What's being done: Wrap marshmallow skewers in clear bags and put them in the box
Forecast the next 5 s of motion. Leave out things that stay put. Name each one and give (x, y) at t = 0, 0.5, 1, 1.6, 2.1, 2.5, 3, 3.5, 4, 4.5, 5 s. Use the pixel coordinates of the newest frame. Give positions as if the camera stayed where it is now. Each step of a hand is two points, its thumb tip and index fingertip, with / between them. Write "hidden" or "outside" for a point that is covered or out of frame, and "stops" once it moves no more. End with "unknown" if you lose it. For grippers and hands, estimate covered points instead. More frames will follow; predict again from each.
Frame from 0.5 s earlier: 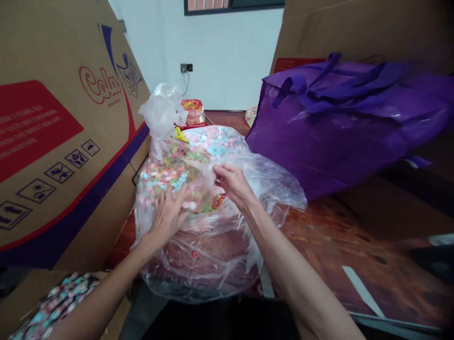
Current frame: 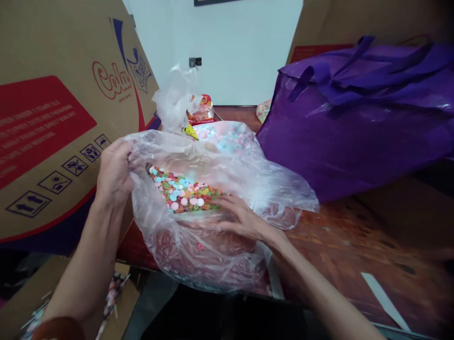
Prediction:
large clear plastic bag of candies: (209, 198) (217, 196) (222, 207) (210, 198) (211, 208) (215, 212) (216, 213) (214, 210) (213, 194) (214, 202) (210, 210)
bundle of white sticks: (255, 196) (255, 196) (255, 196) (255, 196) (255, 196) (255, 196) (255, 196) (255, 196) (257, 234) (250, 240) (242, 247)
left hand: (143, 143)/(134, 146) (193, 195)/(217, 170) (201, 150)/(193, 153) (196, 153)/(190, 156) (176, 143)/(164, 156) (159, 125)/(161, 131) (199, 226)/(216, 209) (201, 275)/(214, 262) (206, 180)/(207, 184) (197, 226)/(199, 235) (197, 269)/(203, 270)
right hand: (215, 225)/(209, 204) (235, 209)/(223, 208) (230, 220)/(223, 211) (238, 160)/(237, 151) (246, 177)/(247, 175) (281, 170)/(283, 177) (287, 184)/(282, 189) (279, 190)/(288, 181) (276, 243)/(255, 210) (248, 236)/(242, 216) (257, 249)/(242, 235)

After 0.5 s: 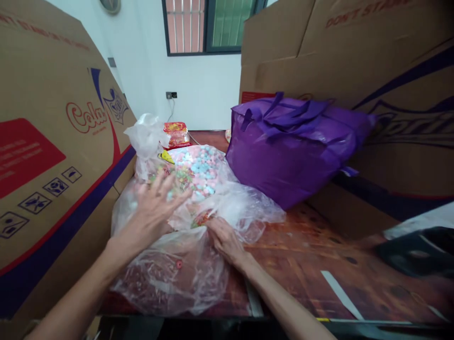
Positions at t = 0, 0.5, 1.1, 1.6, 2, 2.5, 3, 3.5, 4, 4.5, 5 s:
large clear plastic bag of candies: (192, 217) (195, 227) (186, 219) (186, 229) (188, 233) (193, 234) (188, 231) (187, 215) (188, 224) (185, 232) (186, 231)
bundle of white sticks: (222, 213) (222, 213) (222, 213) (222, 213) (222, 213) (222, 213) (222, 213) (230, 250) (225, 258) (217, 267) (226, 267)
left hand: (168, 219)/(188, 193) (171, 175)/(165, 179) (167, 179)/(162, 181) (147, 172)/(137, 184) (131, 157)/(133, 162) (170, 251)/(180, 231) (179, 308)/(191, 289) (178, 203)/(180, 206) (170, 251)/(172, 261) (172, 301)/(178, 301) (211, 255)/(213, 249)
right hand: (209, 228)/(199, 228) (204, 240)/(197, 232) (211, 180)/(209, 172) (218, 196)/(220, 193) (242, 188)/(245, 193) (249, 199)/(247, 204) (243, 206)/(249, 197) (248, 257)/(226, 227) (223, 254)/(217, 234) (232, 266)/(217, 253) (242, 277)/(227, 265)

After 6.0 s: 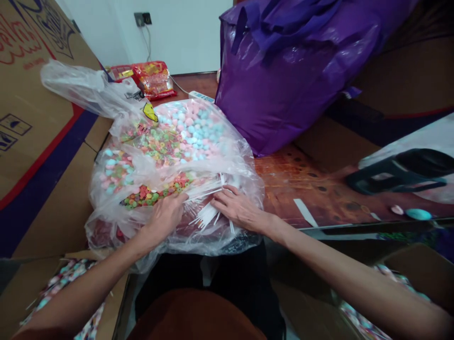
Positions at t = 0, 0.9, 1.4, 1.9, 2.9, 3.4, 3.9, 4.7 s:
bundle of white sticks: (211, 210) (227, 218) (227, 222) (261, 173) (301, 162) (268, 200) (221, 201) (262, 184)
left hand: (179, 205)/(185, 203) (188, 198)/(188, 203) (185, 197)/(186, 199) (184, 199)/(188, 195) (218, 205)/(221, 208) (228, 195)/(231, 195) unknown
right hand: (218, 206)/(210, 205) (227, 212)/(215, 208) (225, 217)/(222, 219) (243, 167)/(245, 175) (274, 146)/(281, 158) (254, 181)/(259, 195) (225, 204)/(213, 202) (238, 183)/(242, 190)

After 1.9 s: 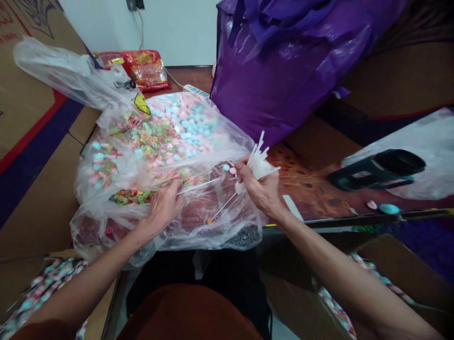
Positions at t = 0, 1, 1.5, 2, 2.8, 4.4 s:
large clear plastic bag of candies: (167, 172) (167, 172) (167, 172) (167, 172) (167, 180) (152, 119)
bundle of white sticks: (255, 168) (289, 159) (259, 195) (214, 196) (255, 179) (212, 61)
left hand: (178, 195)/(181, 190) (211, 201)/(214, 204) (221, 190)/(224, 190) unknown
right hand: (238, 163)/(239, 171) (269, 142)/(274, 155) (249, 177)/(253, 191) (219, 200)/(207, 197) (232, 179)/(236, 185) (198, 91)/(211, 88)

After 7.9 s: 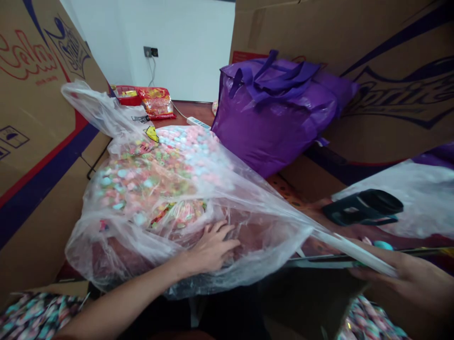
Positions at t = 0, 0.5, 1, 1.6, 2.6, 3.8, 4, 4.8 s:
large clear plastic bag of candies: (174, 208) (176, 211) (189, 205) (184, 199) (180, 188) (166, 192) (165, 192) (178, 193)
bundle of white sticks: (358, 253) (377, 277) (218, 222) (230, 257) (225, 234) (253, 220) (252, 228) (231, 211)
left hand: (230, 253)/(241, 244) (229, 213)/(240, 209) (220, 180)/(221, 178) (189, 241)/(199, 219) (143, 221)/(144, 228) (204, 243)/(212, 243) (206, 256)/(213, 239) (198, 206)/(208, 200)
right hand: (352, 263)/(335, 242) (320, 258)/(305, 255) (219, 217)/(215, 221) (232, 250)/(214, 230) (228, 230)/(209, 211) (263, 221)/(253, 219) (257, 224)/(249, 224) (235, 224)/(227, 203)

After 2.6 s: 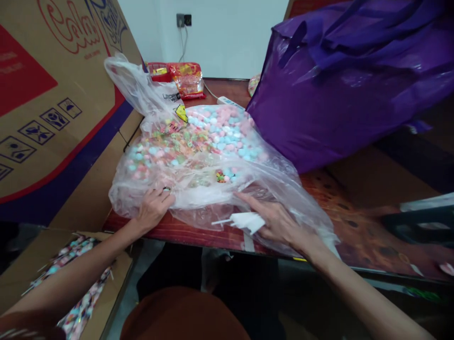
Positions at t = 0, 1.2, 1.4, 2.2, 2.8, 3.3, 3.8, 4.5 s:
large clear plastic bag of candies: (206, 170) (191, 173) (190, 172) (203, 174) (217, 173) (206, 164) (199, 161) (199, 158)
bundle of white sticks: (248, 222) (282, 214) (281, 221) (258, 199) (254, 179) stops
left hand: (169, 197)/(169, 203) (225, 226)/(233, 228) (226, 239)/(235, 225) (223, 190)/(235, 185) (208, 139)/(215, 125) (198, 115)/(201, 117) (206, 127)/(209, 122) (204, 129)/(206, 121)
right hand: (252, 219)/(234, 197) (295, 217)/(282, 212) (287, 218)/(278, 217) (261, 214)/(254, 192) (260, 145)/(259, 130) (263, 148)/(262, 138) (255, 143)/(255, 140) (135, 100)/(143, 106)

